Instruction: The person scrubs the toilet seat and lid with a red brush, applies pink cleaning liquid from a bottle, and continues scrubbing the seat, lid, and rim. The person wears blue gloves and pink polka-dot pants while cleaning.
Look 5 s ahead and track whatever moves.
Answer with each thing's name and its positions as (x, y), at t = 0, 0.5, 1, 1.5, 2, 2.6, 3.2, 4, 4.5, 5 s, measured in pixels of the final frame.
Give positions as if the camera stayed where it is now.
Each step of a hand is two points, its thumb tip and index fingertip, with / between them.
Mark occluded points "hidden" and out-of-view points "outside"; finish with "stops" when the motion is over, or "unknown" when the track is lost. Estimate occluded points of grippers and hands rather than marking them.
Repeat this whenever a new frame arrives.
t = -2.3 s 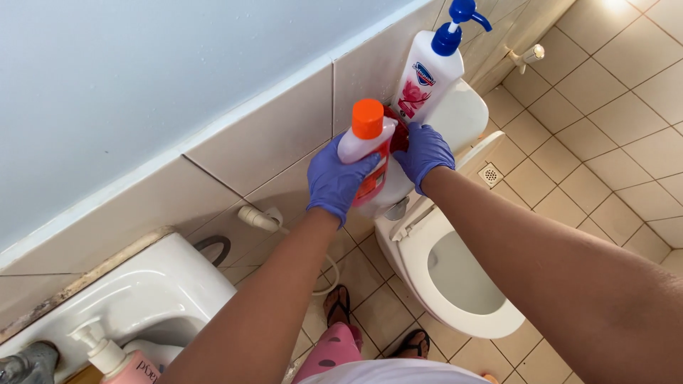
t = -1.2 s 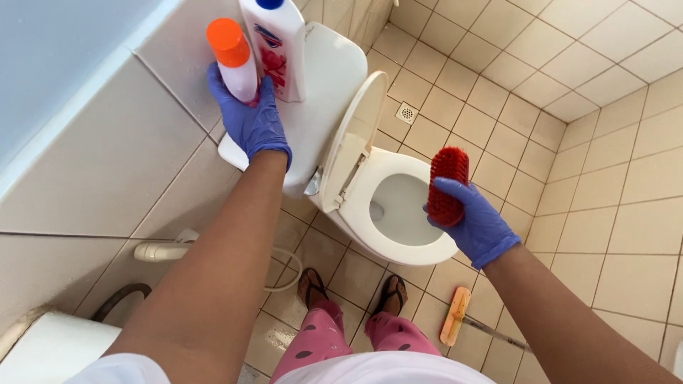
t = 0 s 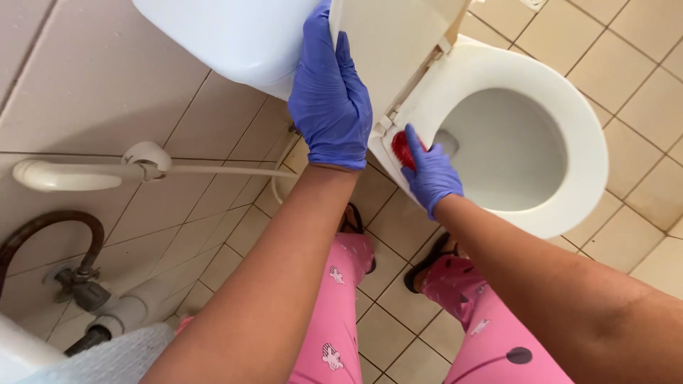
red scrub brush: (407, 150) (437, 105) (463, 59) (570, 105) (448, 189) (536, 239) outside outside outside outside
white toilet seat ring: (502, 147) (502, 147) (502, 147) (502, 147) (502, 147) (504, 159) (554, 154) hidden outside outside
left hand: (340, 42)/(318, 16) (340, 59)/(315, 36) (338, 90)/(308, 56) (404, 184)/(416, 155) (394, 182)/(404, 159) (456, 251)/(459, 212) (468, 248)/(462, 202) outside outside outside
right hand: (403, 169)/(408, 126) (432, 119)/(448, 72) (460, 74)/(481, 28) (550, 118)/(601, 85) (445, 207)/(448, 166) (521, 253)/(549, 215) outside outside outside outside

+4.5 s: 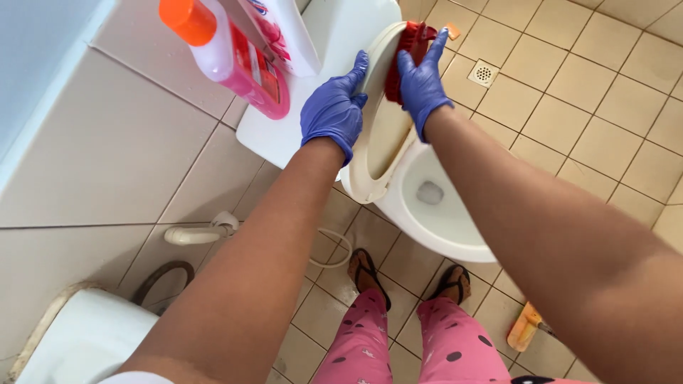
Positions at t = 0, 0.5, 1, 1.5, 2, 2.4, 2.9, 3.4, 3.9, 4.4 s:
red scrub brush: (408, 61) (396, 61) (389, 62) (374, 68) (350, 130) (356, 211) (348, 199) (365, 107) (371, 84) (418, 64)
white toilet seat ring: (386, 119) (376, 113) (373, 114) (366, 116) (375, 105) (377, 118) (381, 116) (378, 113) (382, 100) (381, 84)
left hand: (356, 97)/(363, 53) (351, 96)/(355, 51) (346, 95)/(352, 51) (338, 93)/(344, 49) (332, 97)/(348, 50) (343, 94)/(353, 50) (342, 97)/(356, 49) (340, 95)/(352, 47) (342, 93)/(352, 41) (340, 93)/(347, 42)
right hand: (401, 53)/(441, 31) (385, 65)/(428, 27) (377, 70)/(421, 27) (361, 81)/(405, 37) (327, 140)/(375, 104) (349, 210)/(369, 188) (344, 191)/(373, 168) (352, 107)/(398, 74) (359, 85)/(406, 50) (413, 52)/(446, 38)

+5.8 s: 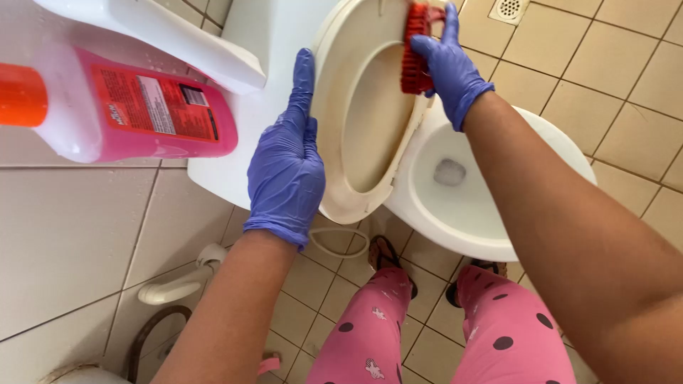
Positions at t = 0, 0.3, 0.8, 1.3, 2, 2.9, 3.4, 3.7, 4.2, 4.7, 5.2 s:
red scrub brush: (419, 47) (425, 68) (428, 79) (426, 81) (426, 102) (429, 113) (398, 184) (369, 223) (397, 178) (438, 118) (431, 113)
white toilet seat ring: (374, 112) (375, 113) (375, 114) (378, 119) (374, 133) (377, 142) (375, 137) (374, 139) (370, 144) (365, 154) (358, 147)
left hand: (307, 128)/(299, 60) (306, 131)/(299, 63) (304, 130)/(296, 63) (306, 134)/(303, 71) (305, 136)/(302, 81) (311, 138)/(306, 87) (310, 134)/(304, 82) (311, 131)/(309, 83) (310, 128)/(309, 97) (305, 136)/(309, 140) (303, 133)/(302, 117)
right hand: (416, 44)/(449, 11) (419, 58)/(452, 30) (423, 72)/(457, 47) (422, 74)/(456, 48) (425, 96)/(451, 80) (426, 104)/(446, 85) (396, 174)/(403, 172) (371, 214)/(373, 210) (398, 167)/(409, 165) (430, 126)/(452, 96) (421, 127)/(438, 93)

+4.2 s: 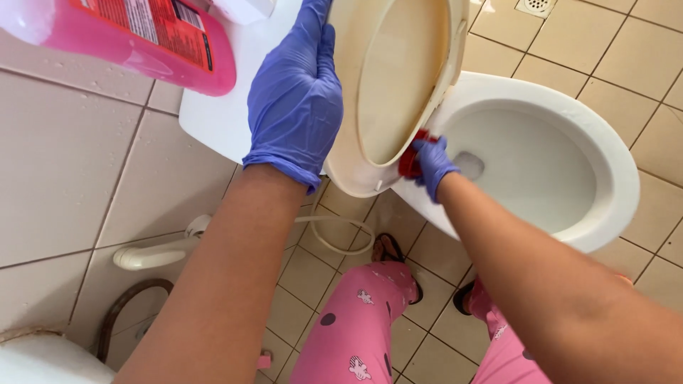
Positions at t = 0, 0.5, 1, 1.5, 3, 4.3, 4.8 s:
red scrub brush: (414, 156) (466, 87) (458, 83) (415, 159) (519, 218) (519, 207) (558, 167)
white toilet seat ring: (398, 73) (398, 84) (393, 78) (389, 80) (373, 82) (381, 106) (381, 106)
left hand: (325, 32)/outside (318, 45)/(321, 59) (316, 45)/(316, 25) (308, 40)/(311, 62) (302, 39)/(304, 59) (431, 247)/(435, 234) (448, 233)/(453, 223)
right hand: (417, 142)/(429, 141) (456, 96)/(484, 62) (445, 98)/(467, 59) (408, 180)/(419, 139) (507, 228)/(532, 205) (511, 218)/(527, 205) (561, 185)/(565, 152)

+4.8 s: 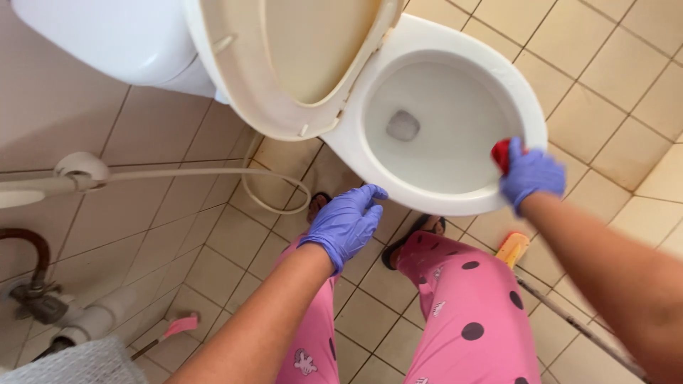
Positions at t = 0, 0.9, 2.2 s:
red scrub brush: (504, 156) (527, 117) (556, 93)
left hand: (377, 208)/(386, 199) (404, 183)/(399, 162) (401, 200)/(391, 175)
right hand: (503, 174)/(512, 140) (524, 138)/(537, 100) (537, 115)/(578, 87)

